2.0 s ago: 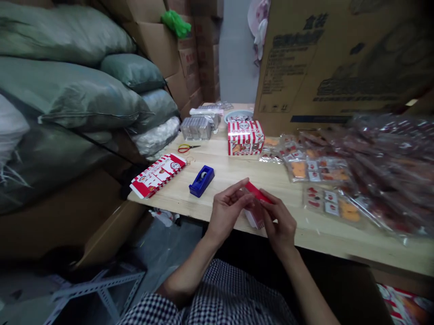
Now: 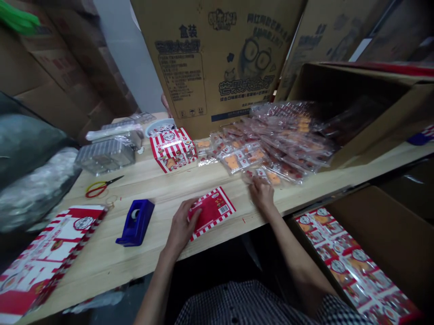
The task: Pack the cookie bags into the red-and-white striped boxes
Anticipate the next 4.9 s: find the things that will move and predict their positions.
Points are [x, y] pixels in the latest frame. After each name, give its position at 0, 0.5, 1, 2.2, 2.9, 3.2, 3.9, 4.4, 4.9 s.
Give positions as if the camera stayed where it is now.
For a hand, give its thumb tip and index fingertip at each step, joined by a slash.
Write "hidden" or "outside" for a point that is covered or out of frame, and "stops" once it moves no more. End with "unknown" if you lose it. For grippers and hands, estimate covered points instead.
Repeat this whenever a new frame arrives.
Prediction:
red-and-white striped box: [211, 211] [211, 210] [200, 220] [212, 236] [210, 236] [211, 235] [213, 235] [210, 234] [205, 230]
clear cookie bag: [263, 177] [241, 210] [119, 270] [155, 276] [156, 266] [152, 273] [162, 265] [166, 252] [173, 225]
clear cookie bag: hidden [241, 173] [240, 183] stops
left hand: [200, 210]/[200, 200] [229, 215]/[214, 182] [100, 281]/[98, 269] [138, 267]/[134, 257] [136, 276]/[127, 268] [132, 280]/[123, 267] [155, 262]/[160, 247] [158, 253]/[158, 242] [180, 236]/[187, 220]
right hand: [253, 185]/[251, 180] [252, 192]/[243, 181] [210, 232]/[195, 199] [218, 257]/[194, 231] [212, 258]/[194, 231] [211, 258]/[196, 227] [216, 258]/[196, 229] [211, 256]/[193, 225] [203, 248]/[201, 209]

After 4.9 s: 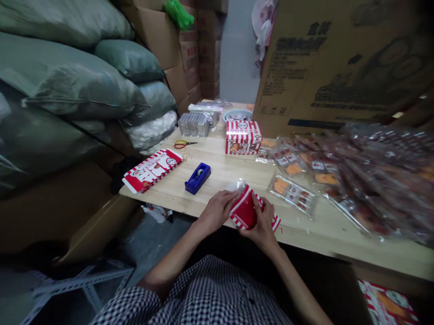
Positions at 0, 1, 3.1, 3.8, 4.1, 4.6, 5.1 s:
red-and-white striped box: [252, 210] [265, 204] [244, 256] [242, 259] [241, 255] [243, 255] [243, 259]
clear cookie bag: [237, 190] [265, 202] hidden hidden hidden hidden hidden
left hand: [237, 201]/[244, 194] [251, 197]/[254, 192] [240, 221]/[243, 213] [236, 228]/[240, 225] [236, 224]/[242, 223] [241, 222]/[248, 220] [240, 227]/[250, 227]
right hand: [240, 223]/[255, 193] [282, 206]/[281, 211] [265, 227]/[263, 223] [258, 235]/[255, 231] [259, 231]/[255, 229] [257, 226]/[250, 222] [256, 232]/[252, 231]

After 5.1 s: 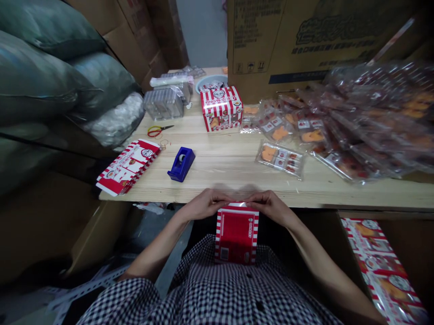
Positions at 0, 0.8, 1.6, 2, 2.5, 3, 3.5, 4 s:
left hand: [230, 206]/[240, 203] [228, 210]/[237, 204] [228, 208]/[235, 202] [233, 205]/[237, 203] [249, 202]/[253, 197] [248, 204]/[255, 203] [230, 211]/[235, 202] [227, 202]/[232, 196]
right hand: [246, 206]/[243, 206] [252, 215]/[242, 203] [249, 206]/[245, 203] [256, 207]/[248, 202] [252, 208]/[251, 200] [255, 210]/[254, 206] [251, 213]/[244, 204] [244, 207]/[238, 201]

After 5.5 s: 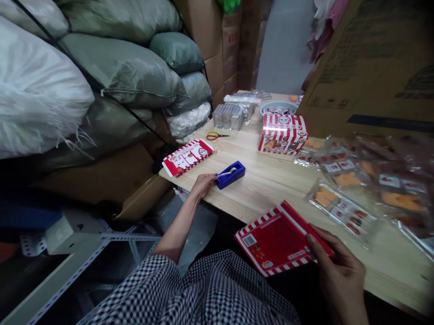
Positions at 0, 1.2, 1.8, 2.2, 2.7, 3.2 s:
red-and-white striped box: [281, 239] [306, 221] [289, 209] [290, 214] [287, 218] [303, 203]
left hand: [218, 177]/[218, 179] [224, 183]/[225, 184] [293, 205]/[273, 181] [296, 203]/[277, 186] [286, 201]/[273, 183] [293, 196]/[291, 191]
right hand: [310, 238]/[312, 229] [333, 231]/[336, 222] [303, 220]/[298, 208] [306, 216]/[303, 197] [304, 216]/[296, 201] [314, 209]/[324, 192]

